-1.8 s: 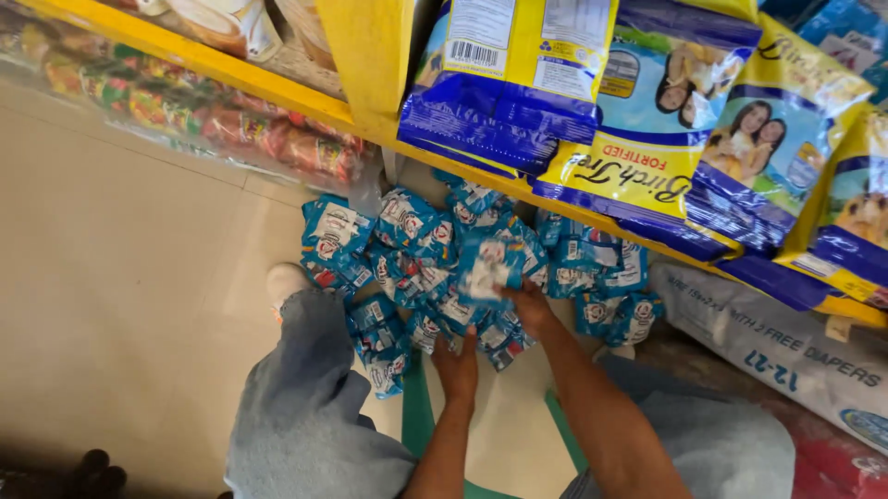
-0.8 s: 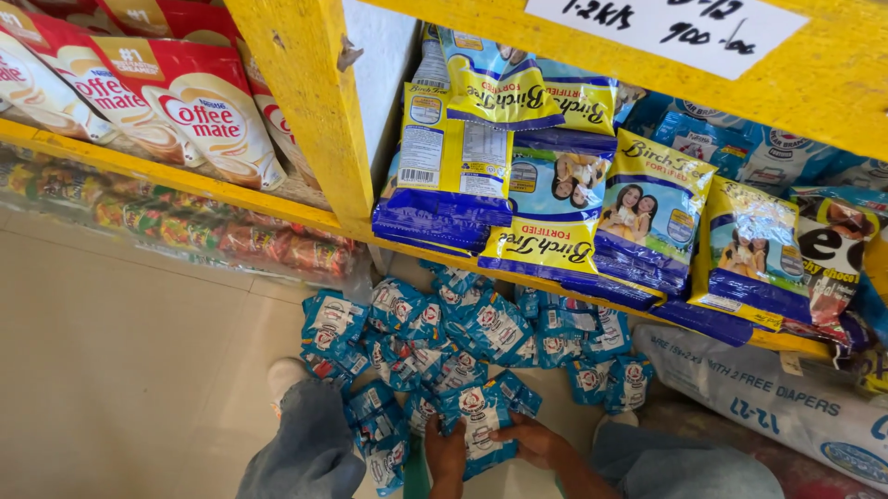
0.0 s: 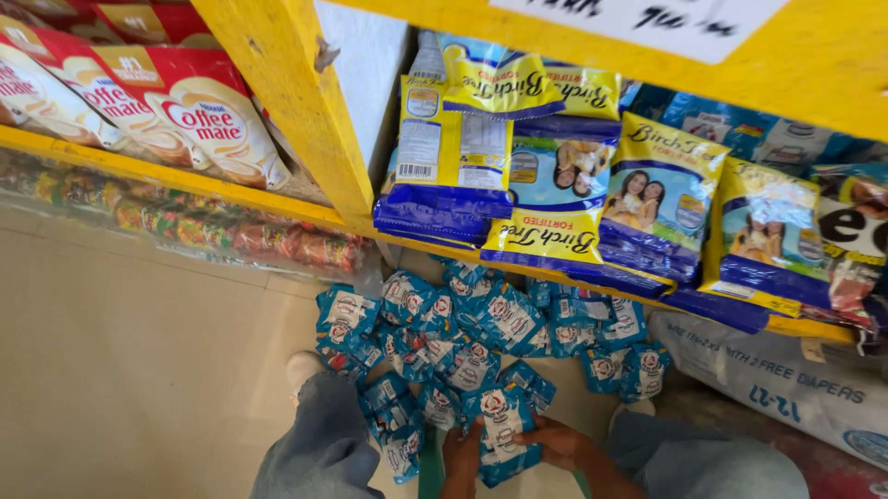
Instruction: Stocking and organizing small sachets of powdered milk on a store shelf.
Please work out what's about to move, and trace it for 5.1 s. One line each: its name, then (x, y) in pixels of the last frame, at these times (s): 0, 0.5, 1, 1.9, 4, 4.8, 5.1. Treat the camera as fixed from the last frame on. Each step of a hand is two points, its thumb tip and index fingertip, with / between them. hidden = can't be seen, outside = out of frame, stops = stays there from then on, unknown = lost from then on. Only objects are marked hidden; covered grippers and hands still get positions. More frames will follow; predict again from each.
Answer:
blue Bear Brand milk sachet: (501, 430) (539, 415) outside hidden hidden hidden hidden
left hand: (482, 414)/(474, 430) (531, 418)/(513, 388) outside unknown
right hand: (513, 435)/(506, 415) (563, 408)/(553, 381) outside unknown

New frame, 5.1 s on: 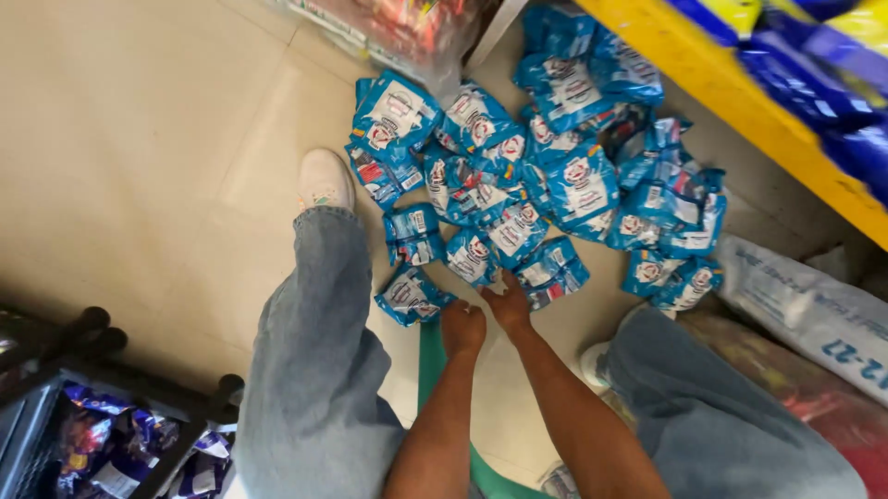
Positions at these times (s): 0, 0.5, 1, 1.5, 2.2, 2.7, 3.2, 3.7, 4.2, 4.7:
blue Bear Brand milk sachet: (472, 258) (475, 267) (519, 295) (606, 347) hidden hidden hidden hidden hidden hidden
left hand: (473, 307)/(470, 304) (473, 288)/(428, 285) (503, 303)/(496, 296) (573, 349)/(571, 314) unknown
right hand: (480, 288)/(502, 268) (494, 286)/(494, 275) (535, 301)/(526, 288) (637, 305)/(596, 291) unknown

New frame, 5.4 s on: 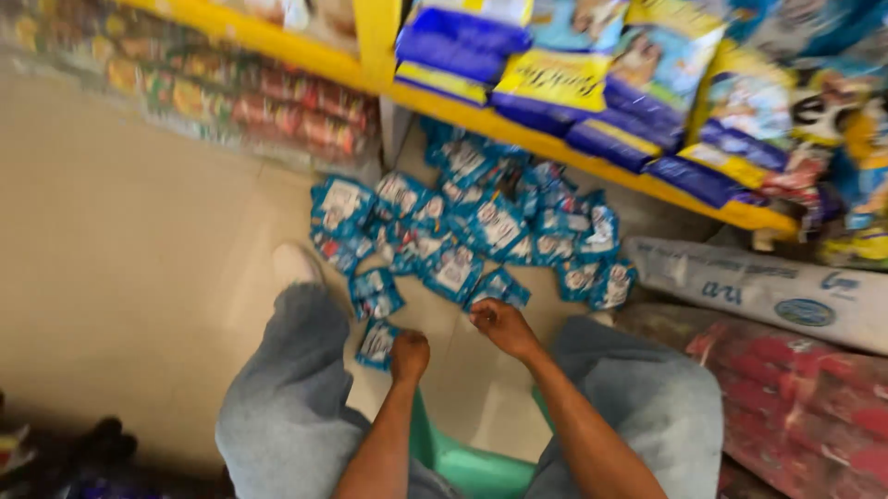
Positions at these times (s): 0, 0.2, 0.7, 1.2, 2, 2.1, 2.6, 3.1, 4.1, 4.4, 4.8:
blue Bear Brand milk sachet: (498, 290) (498, 290) (507, 290) (477, 295) (499, 350) (517, 365) (552, 382) (790, 293) outside outside outside
left hand: (423, 333)/(426, 333) (438, 332)/(440, 332) (466, 341)/(471, 340) (489, 306)/(476, 296) (468, 327)/(473, 306) (469, 336)/(470, 299) (525, 380)/(544, 364) (784, 381)/(787, 275) outside outside outside
right hand: (477, 317)/(474, 314) (486, 351)/(483, 349) (500, 290)/(505, 294) (480, 314)/(488, 296) (514, 362)/(509, 331) (523, 376)/(515, 342) (628, 378)/(655, 339) (845, 357)/(853, 307) outside outside outside

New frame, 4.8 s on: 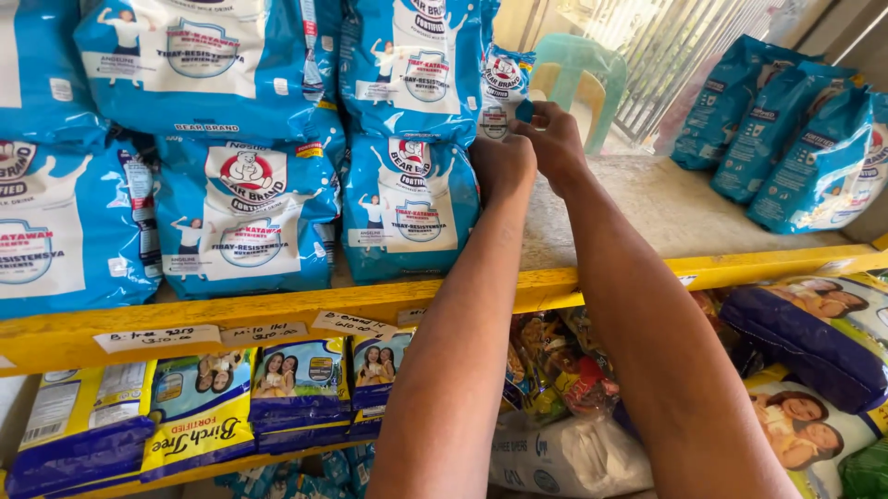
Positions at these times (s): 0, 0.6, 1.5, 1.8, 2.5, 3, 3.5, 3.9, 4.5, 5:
blue Bear Brand milk sachet: (502, 94) (498, 98) hidden hidden hidden hidden hidden hidden hidden (527, 101)
blue Bear Brand milk sachet: outside outside outside outside outside outside outside outside outside (432, 481)
left hand: (513, 134)/(490, 117) (512, 145)/(474, 119) outside outside outside outside outside outside outside outside
right hand: (512, 123)/(524, 107) (513, 136)/(527, 109) (417, 476)/(413, 452) outside outside outside outside outside outside (472, 493)/(476, 478)

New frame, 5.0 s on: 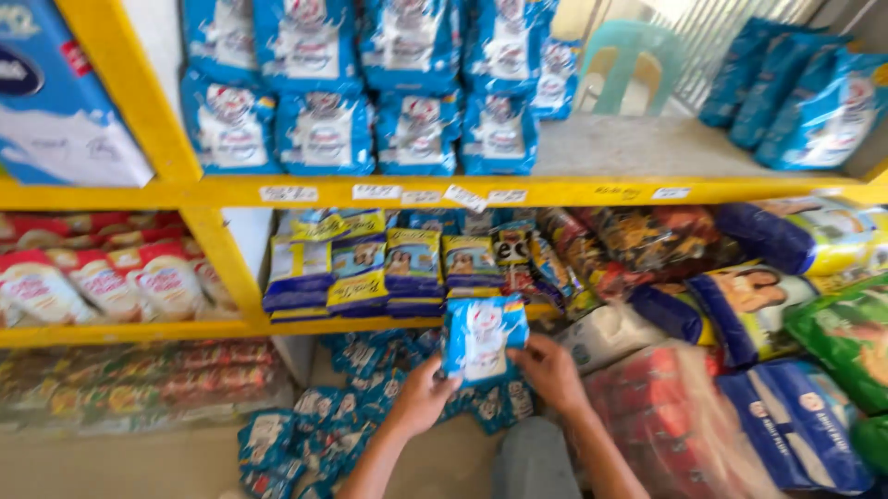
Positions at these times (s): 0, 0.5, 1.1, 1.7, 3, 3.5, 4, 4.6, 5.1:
blue Bear Brand milk sachet: (484, 338) (633, 109) (573, 80) (576, 79) (563, 75) stops
blue Bear Brand milk sachet: (325, 438) (325, 438) (325, 438) (325, 438) (325, 438) (325, 438) (325, 438) (325, 438) (313, 424)
left hand: (459, 381)/(460, 365) (589, 152)/(569, 131) (572, 119)/(533, 108) (573, 120)/(541, 100) (528, 264)/(528, 251) (388, 494)/(390, 491) outside (379, 491)/(373, 498) (376, 486)/(371, 496)
right hand: (512, 354)/(515, 348) (652, 135)/(651, 138) (572, 118)/(592, 94) (573, 132)/(582, 92) (543, 273)/(544, 262) (403, 453)/(398, 442) outside/(401, 498) (365, 469)/(371, 450) (326, 437)/(329, 415)

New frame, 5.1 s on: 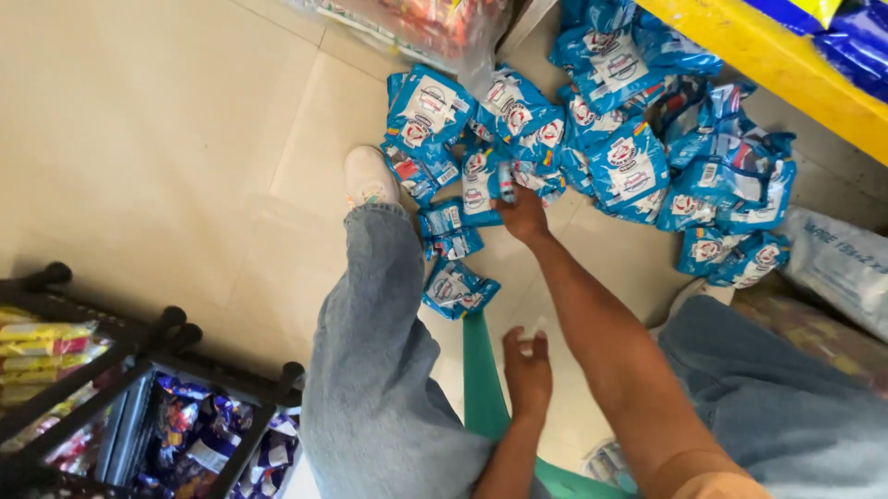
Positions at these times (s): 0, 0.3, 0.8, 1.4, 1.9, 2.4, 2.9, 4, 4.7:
blue Bear Brand milk sachet: (486, 182) (544, 314) (639, 404) (674, 438) outside hidden hidden hidden hidden
left hand: (541, 331)/(521, 324) (516, 322)/(504, 305) (666, 446)/(648, 404) outside/(660, 435) unknown
right hand: (491, 206)/(506, 176) (578, 340)/(562, 318) (687, 452)/(661, 428) outside/(744, 460) unknown

